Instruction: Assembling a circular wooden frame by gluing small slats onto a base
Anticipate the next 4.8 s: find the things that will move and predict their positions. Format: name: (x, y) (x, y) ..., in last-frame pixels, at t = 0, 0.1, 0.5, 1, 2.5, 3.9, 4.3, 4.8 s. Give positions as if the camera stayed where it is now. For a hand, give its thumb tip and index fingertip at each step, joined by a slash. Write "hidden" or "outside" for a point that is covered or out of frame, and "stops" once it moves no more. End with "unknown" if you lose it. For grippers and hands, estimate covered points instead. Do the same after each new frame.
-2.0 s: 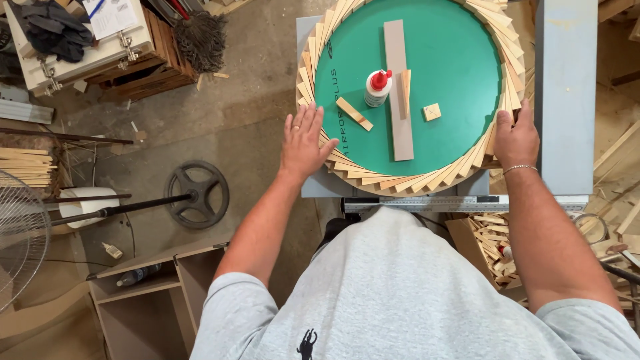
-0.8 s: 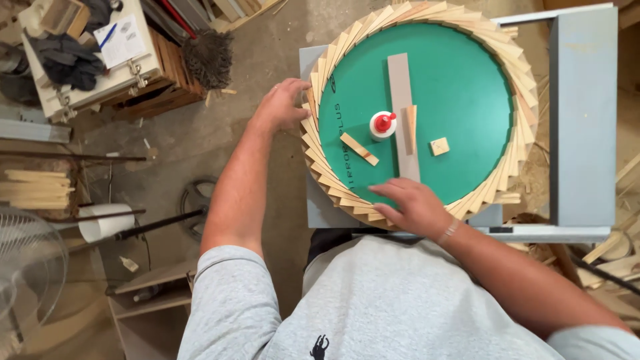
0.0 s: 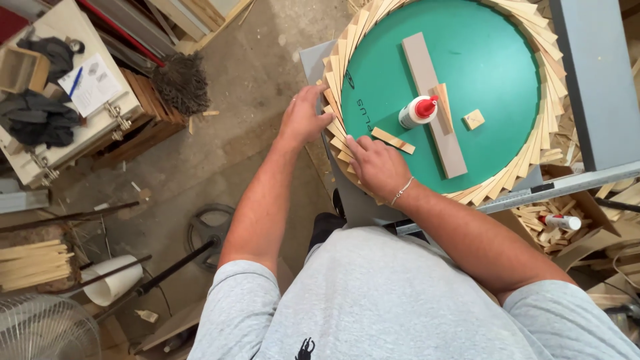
left hand: (332, 116)/(326, 87) (332, 117)/(326, 87) (333, 118)/(326, 87) (333, 118)/(326, 86) (427, 209)/(431, 206) (427, 208)/(422, 207) (434, 210)/(432, 207) (418, 199)/(413, 189)
right hand: (352, 163)/(350, 144) (351, 163)/(349, 143) (351, 162)/(350, 141) (353, 163)/(350, 141) (446, 227)/(449, 209) (447, 218)/(447, 213) (449, 216)/(457, 213) (439, 215)/(452, 213)

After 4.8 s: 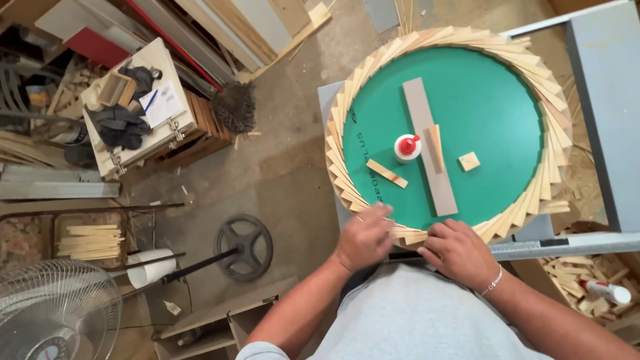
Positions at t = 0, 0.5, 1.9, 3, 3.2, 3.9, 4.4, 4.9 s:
left hand: (392, 228)/(389, 219) (339, 128)/(330, 109) (336, 134)/(326, 116) (335, 135)/(324, 116) (335, 135)/(324, 115) (336, 141)/(328, 118) (337, 141)/(331, 119) (330, 128)/(329, 121)
right hand: (417, 248)/(431, 249) (412, 212)/(421, 216) (379, 68)/(374, 66) (352, 106)/(339, 108) (352, 109)/(337, 113) (339, 172)/(341, 162) (343, 184)/(339, 163) (342, 183)/(337, 161)

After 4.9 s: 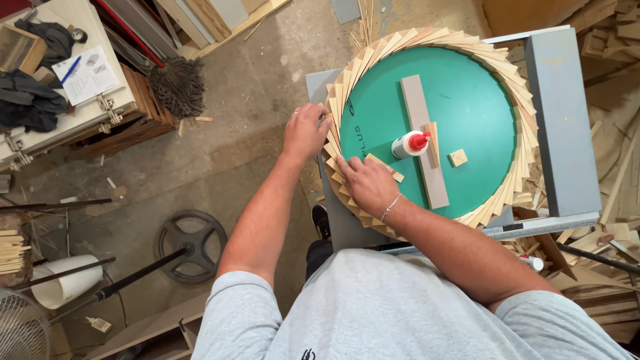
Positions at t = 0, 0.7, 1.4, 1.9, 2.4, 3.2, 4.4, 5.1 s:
small light wooden slat: (332, 141) (334, 142) (343, 139) (354, 142) (336, 182) (331, 176) (334, 151) (336, 151)
left hand: (330, 122)/(327, 115) (333, 114)/(329, 116) (333, 125)/(332, 128) (330, 129)/(338, 128) (321, 136)/(327, 130) (322, 108)/(321, 108) (329, 127)/(326, 103) (334, 133)/(329, 109)
right hand: (344, 181)/(339, 158) (345, 179)/(340, 159) (351, 153)/(361, 155) (362, 157)/(370, 163) (349, 191)/(351, 188) (344, 184)/(349, 184) (345, 169)/(347, 169) (344, 169)/(346, 164)

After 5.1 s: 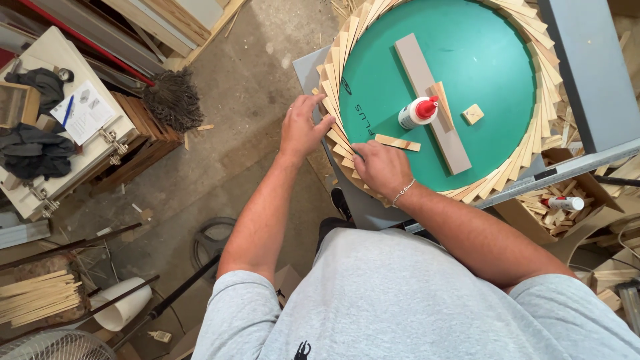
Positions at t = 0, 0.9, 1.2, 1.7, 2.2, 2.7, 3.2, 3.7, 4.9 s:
left hand: (335, 120)/(324, 97) (338, 126)/(325, 99) (339, 127)/(324, 99) (340, 131)/(324, 114) (345, 133)/(336, 122) (347, 137)/(339, 123) (348, 140)/(339, 128) stops
right hand: (353, 156)/(354, 150) (359, 157)/(356, 151) (357, 150)/(347, 140) (360, 154)/(355, 151) (359, 159)/(358, 155) (397, 198)/(392, 193) (409, 33)/(407, 1) (391, 7)/(380, 5) (355, 47)/(341, 53)

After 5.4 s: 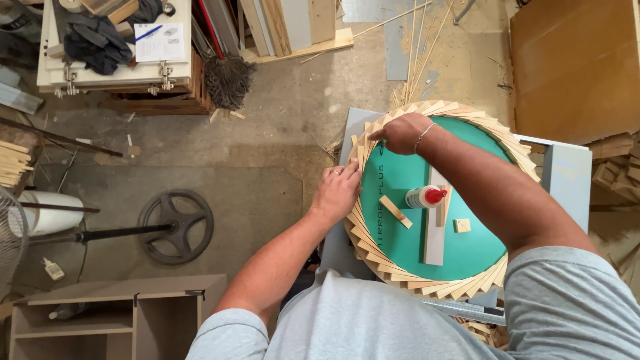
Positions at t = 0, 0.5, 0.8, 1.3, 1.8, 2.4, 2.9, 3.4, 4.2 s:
left hand: (359, 192)/(360, 174) (357, 186)/(361, 175) (339, 181)/(353, 159) (339, 185)/(355, 166) (351, 202)/(358, 171) (360, 218)/(359, 177) (356, 254)/(356, 249) (369, 283)/(364, 279) (385, 286)/(396, 278)
right hand: (389, 140)/(373, 138) (379, 152)/(364, 152) (366, 178)/(358, 178) (363, 204)/(349, 200) (367, 230)/(354, 223) (377, 252)/(366, 249) (388, 263)/(375, 261) (401, 274)/(388, 272) (419, 304)/(405, 290)

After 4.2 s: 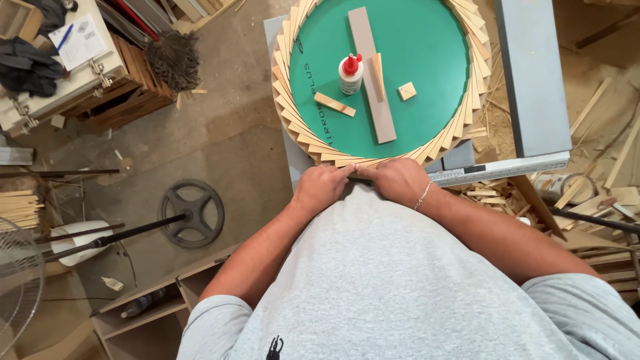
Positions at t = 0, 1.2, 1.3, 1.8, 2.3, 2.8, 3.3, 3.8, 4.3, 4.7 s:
left hand: (346, 180)/(354, 168) (323, 144)/(319, 142) (303, 119)/(299, 116) (282, 54)/(284, 32) (292, 15)/outside outside outside outside (258, 63)/(260, 58) (277, 88)/(275, 79)
right hand: (375, 180)/(359, 174) (372, 182)/(367, 171) (373, 183)/(369, 171) (385, 191)/(385, 176) (387, 198)/(388, 185) (395, 202)/(397, 191) (400, 208)/(402, 197) (393, 211)/(396, 200) (401, 191)/(399, 178) (405, 189)/(401, 175)

